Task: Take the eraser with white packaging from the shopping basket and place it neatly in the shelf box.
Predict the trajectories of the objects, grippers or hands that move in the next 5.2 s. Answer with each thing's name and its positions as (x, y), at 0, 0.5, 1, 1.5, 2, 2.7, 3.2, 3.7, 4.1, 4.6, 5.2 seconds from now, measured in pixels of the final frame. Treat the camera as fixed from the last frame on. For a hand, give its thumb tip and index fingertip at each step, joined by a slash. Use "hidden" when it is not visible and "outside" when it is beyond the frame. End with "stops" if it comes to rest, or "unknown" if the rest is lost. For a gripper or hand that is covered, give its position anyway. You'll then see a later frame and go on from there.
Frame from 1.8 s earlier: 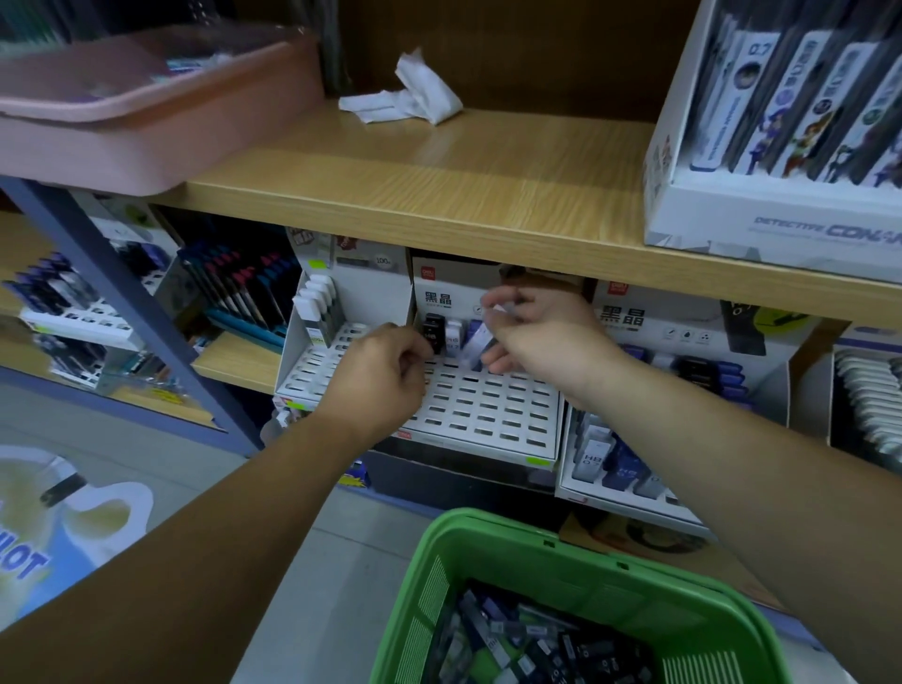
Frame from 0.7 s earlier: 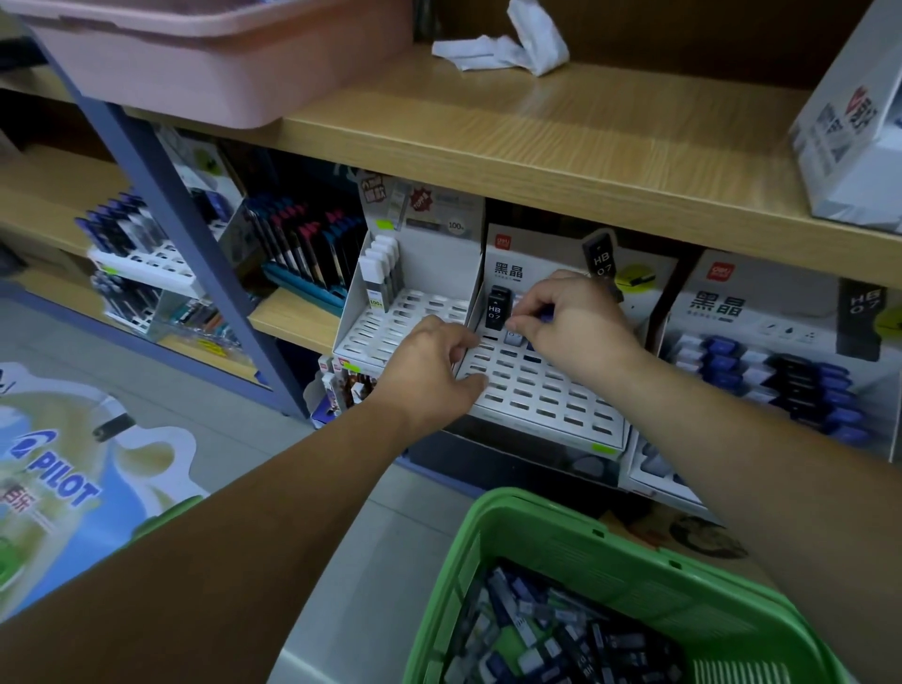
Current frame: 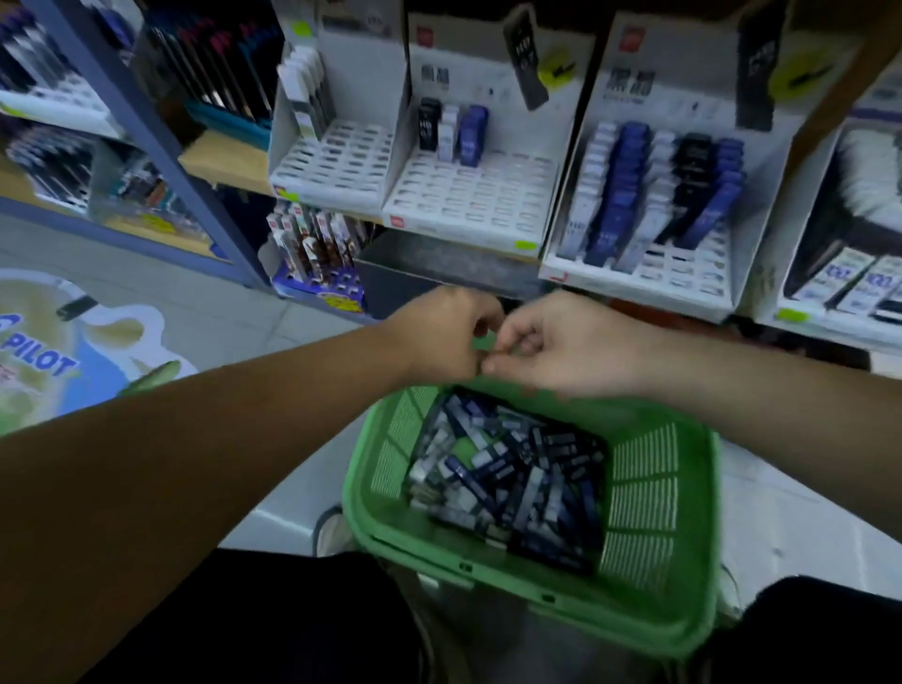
black HB lead case: hidden hidden hidden (565, 437) (584, 451) (610, 474) (606, 469) (616, 458) (609, 457) (598, 451) (599, 389)
white HB lead case: hidden hidden hidden hidden (577, 530) (605, 545) (601, 541) (604, 532) (596, 529) (598, 525) (598, 467)
bunch of blue and white lead cases: hidden hidden hidden hidden hidden hidden hidden hidden (502, 450) (501, 434) (525, 435)
left hand: (484, 356)/(488, 343) (470, 499)/(474, 467) (453, 499)/(461, 464) (462, 525)/(479, 462) (473, 534)/(474, 491) (510, 519)/(487, 489) (521, 452)/(484, 427) (530, 463)/(470, 427) (528, 461)/(487, 455) (508, 468)/(505, 462) (555, 456)/(529, 458)
right hand: (482, 363)/(499, 373) (535, 479)/(568, 476) (511, 469)/(579, 461) (545, 452)/(548, 452) (559, 473)/(560, 465) (579, 462)/(584, 481) (574, 457)/(578, 476) (585, 449)/(586, 461) (578, 449)/(585, 457) (568, 453)/(569, 458) (559, 382)/(562, 380)

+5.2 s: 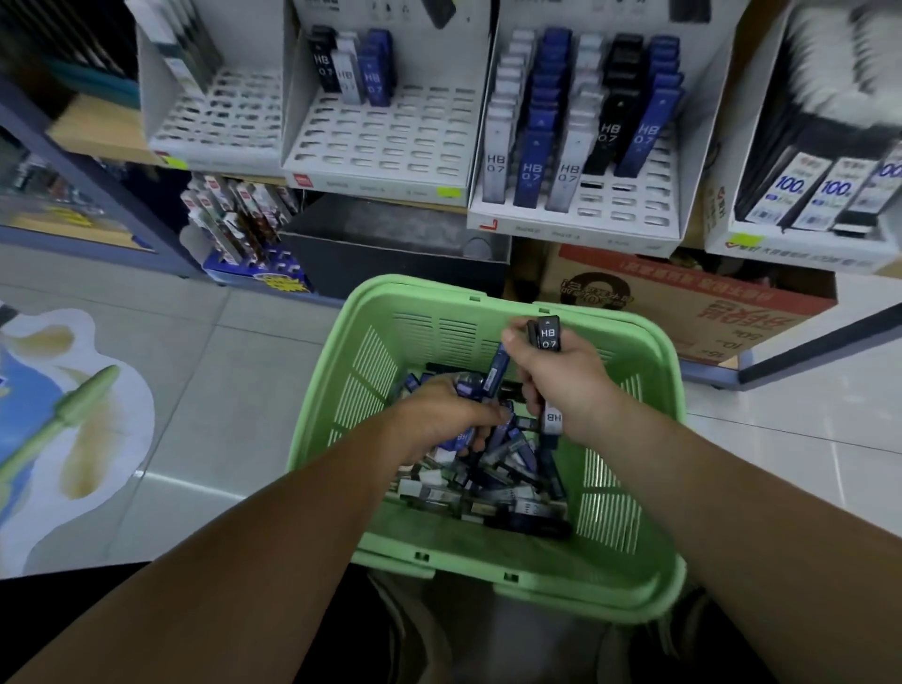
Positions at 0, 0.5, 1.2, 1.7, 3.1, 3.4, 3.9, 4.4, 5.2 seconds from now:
translucent white lead case: hidden hidden (572, 173) (676, 151) (719, 67) (699, 87) (711, 78) (707, 83) (744, 47)
blue pencil lead case: (548, 430) (572, 403) (713, 293) (876, 233) hidden hidden hidden hidden (881, 178)
black HB lead case: (548, 336) (576, 272) (729, 71) (814, 50) outside outside outside (764, 5) outside
white HB lead case: (552, 419) (580, 382) (719, 249) (868, 218) hidden hidden hidden hidden (857, 156)
bunch of blue and white lead cases: (476, 394) (500, 344) (482, 182) (596, 140) (630, 204) (612, 200) (627, 157) (596, 149) (607, 166)
left hand: (509, 412)/(484, 418) (513, 394)/(515, 379) (569, 219)/(568, 184) (663, 179)/(663, 150) (652, 230)/(634, 217) (648, 231)/(649, 204) (692, 181)/(655, 195) (685, 163)/(640, 171) (694, 75)/(674, 126)
right hand: (504, 333)/(509, 331) (518, 294)/(518, 299) (618, 107)/(615, 117) (706, 125)/(708, 97) (763, 12)/(774, 2) (738, 22)/outside (759, 12)/outside (741, 36)/(740, 18) (695, 18)/(703, 38)

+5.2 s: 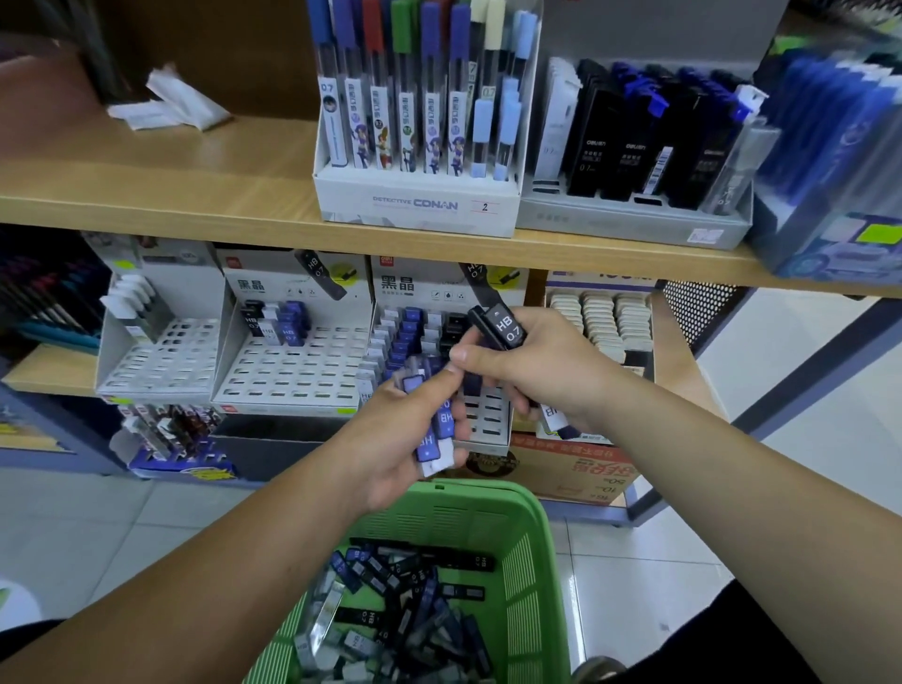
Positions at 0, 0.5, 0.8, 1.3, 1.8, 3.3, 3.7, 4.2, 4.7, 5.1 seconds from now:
blue pencil lead case: (567, 429) (551, 510) (566, 501) (538, 469) (523, 412) (482, 377) (476, 385) hidden hidden hidden
black HB lead case: (503, 327) (510, 385) (531, 376) (557, 346) (579, 330) (511, 339) (495, 357) (500, 348) (507, 367) (500, 385)
black HB lead case: hidden (483, 388) (512, 375) hidden hidden hidden hidden hidden hidden hidden
white HB lead case: (552, 416) (546, 487) (562, 472) (546, 434) (546, 411) hidden hidden (554, 439) (569, 451) (556, 480)
bunch of blue and white lead cases: (430, 416) (419, 381) (407, 377) (434, 414) (469, 422) (407, 449) (404, 439) (421, 443) (448, 448) (413, 409)
left hand: (467, 367)/(469, 387) (437, 328)/(452, 351) (418, 322)/(431, 338) (498, 401)/(482, 414) (529, 446)/(507, 434) (442, 398)/(446, 425) (454, 445)/(452, 430) (473, 435)/(460, 444) (498, 453)/(491, 462) (438, 369)/(470, 393)
right hand: (452, 351)/(466, 351) (448, 429)/(462, 416) (476, 419)/(484, 399) (515, 325)/(506, 361) (537, 312)/(523, 355) (492, 356)/(492, 340) (481, 372)/(477, 344) (455, 371)/(454, 364) (466, 401)/(463, 387) (451, 409)/(464, 410)

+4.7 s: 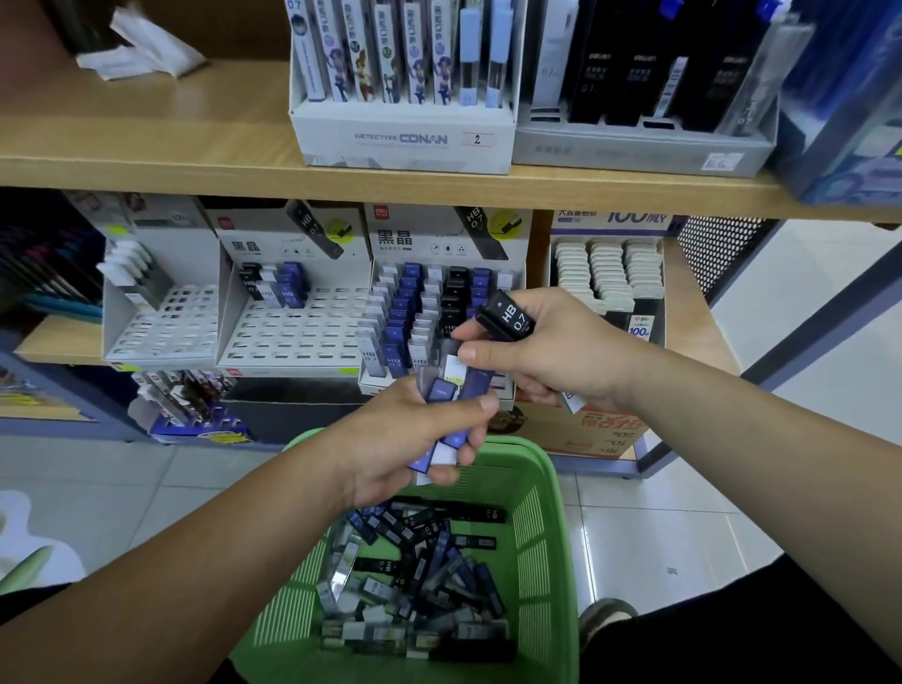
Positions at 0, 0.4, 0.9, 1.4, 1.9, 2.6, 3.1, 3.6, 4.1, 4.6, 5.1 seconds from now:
white HB lead case: hidden hidden (445, 382) (468, 359) (519, 293) (505, 305) hidden hidden hidden hidden hidden
black HB lead case: (507, 317) (499, 336) (505, 354) (540, 343) (574, 252) (513, 283) (490, 289) (496, 297) (531, 278) (533, 296) (560, 282)
white HB lead case: (572, 401) (558, 429) (550, 450) (567, 441) hidden hidden hidden (554, 384) (512, 358) (492, 359) (554, 383)
bunch of blue and white lead cases: (448, 402) (411, 363) (392, 337) (375, 333) (428, 362) (437, 360) (427, 364) (423, 368) (439, 361) (401, 346) (402, 343)
blue HB lead case: hidden hidden hidden hidden hidden hidden hidden hidden (492, 339) (464, 338) (480, 324)
left hand: (499, 406)/(492, 414) (435, 321)/(469, 346) (409, 290)/(433, 315) (433, 327)/(420, 347) (483, 361)/(451, 375) (491, 398)/(479, 389) (483, 389)/(475, 388) (485, 386)/(471, 399) (514, 383)/(484, 389) (481, 354)/(450, 347) (464, 342)/(457, 355)
right hand: (465, 354)/(462, 340) (449, 362)/(463, 363) (453, 411)/(462, 390) (488, 394)/(499, 373) (539, 267)/(539, 257) (529, 293)/(512, 277) (442, 323)/(445, 320) (449, 327)/(450, 330) (493, 261)/(485, 298) (482, 281)/(458, 301) (515, 279)/(514, 302)

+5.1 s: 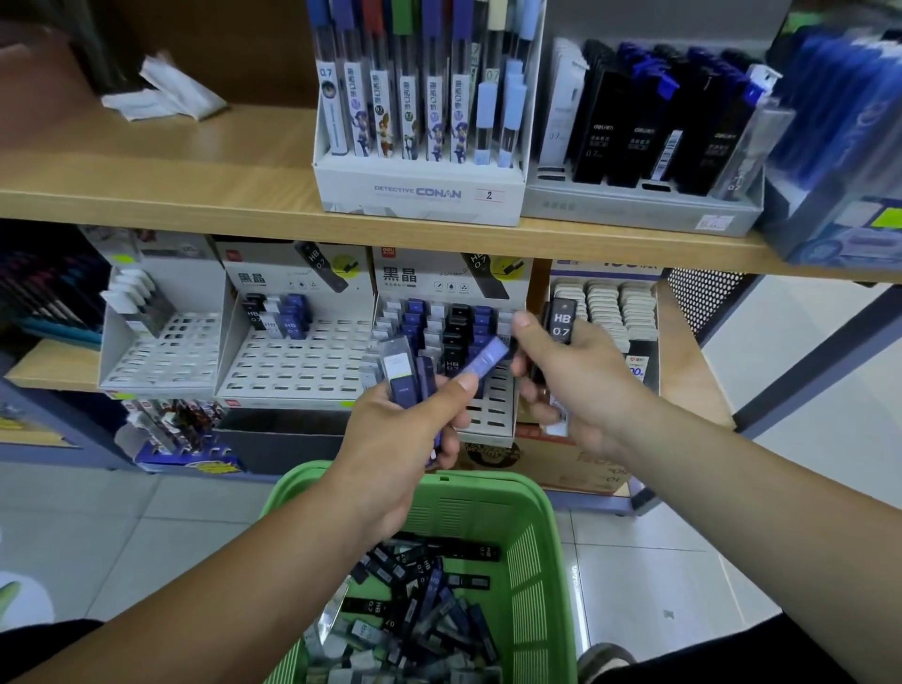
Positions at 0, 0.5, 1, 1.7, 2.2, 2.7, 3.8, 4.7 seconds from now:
black HB lead case: (561, 323) (549, 349) (540, 358) (384, 349) (325, 331) (267, 334) (282, 293) (262, 319)
black HB lead case: hidden (540, 349) (531, 355) hidden hidden hidden (219, 326) (216, 334)
white HB lead case: (555, 420) (567, 399) (558, 417) (433, 442) (367, 417) (271, 373) hidden hidden
bunch of blue and white lead cases: (407, 378) (399, 370) (416, 377) (306, 381) (269, 386) (199, 378) (134, 345) (104, 351)
blue HB lead case: (483, 361) (477, 358) (487, 366) (349, 365) (296, 389) hidden hidden hidden
left hand: (468, 379)/(460, 391) (458, 373)/(458, 371) (473, 393)/(468, 383) (361, 413)/(352, 407) (313, 420)/(288, 420) (242, 357)/(256, 375) (193, 348)/(192, 346) (175, 335)/(173, 345)
right hand: (518, 319)/(516, 341) (543, 288)/(505, 344) (515, 316)/(511, 359) (331, 369)/(340, 373) (267, 335)/(278, 350) (271, 265)/(256, 301) (244, 277)/(236, 304) (215, 340)/(225, 337)

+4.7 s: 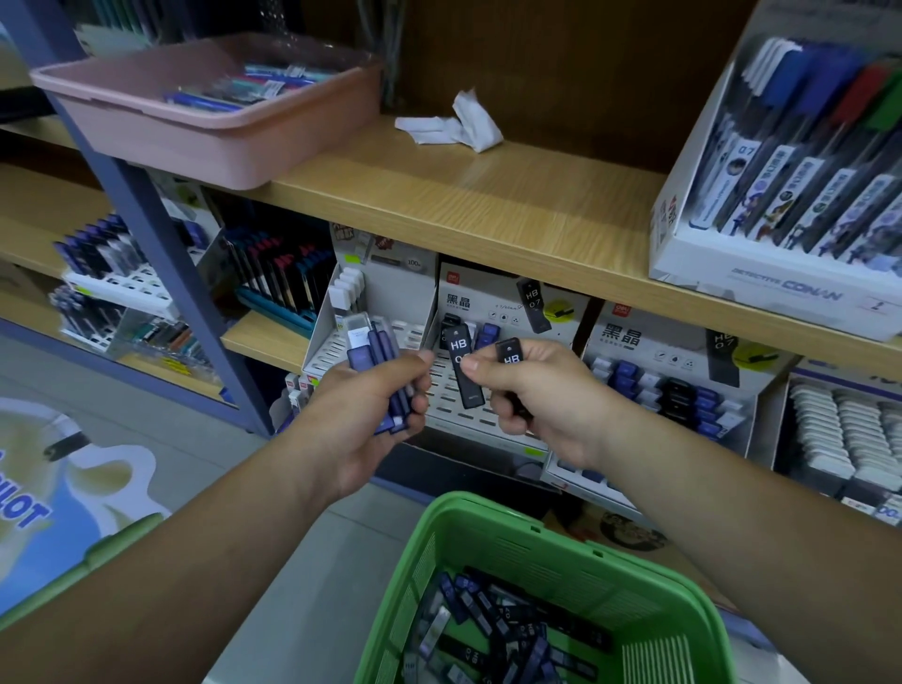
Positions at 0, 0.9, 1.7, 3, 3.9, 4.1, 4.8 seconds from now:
black HB lead case: (512, 360) (481, 308) (466, 329) (440, 345) hidden hidden (440, 344)
black HB lead case: (464, 364) (445, 333) (443, 341) hidden hidden hidden (445, 331)
white HB lead case: hidden hidden hidden hidden (428, 367) (430, 380) (467, 344)
bunch of blue and white lead cases: (374, 360) (393, 355) (388, 353) (381, 361) (361, 354) (372, 348) (411, 372)
left hand: (435, 359)/(428, 367) (434, 375)/(420, 371) (430, 371)/(418, 368) (415, 384)/(408, 371) (407, 371)/(395, 354) (421, 376)/(402, 351) (438, 383)/(435, 387)
right hand: (462, 370)/(470, 368) (453, 315)/(452, 308) (439, 337)/(446, 333) (438, 330)/(438, 327) (448, 348)/(435, 342) (439, 357)/(426, 341) (472, 338)/(468, 324)

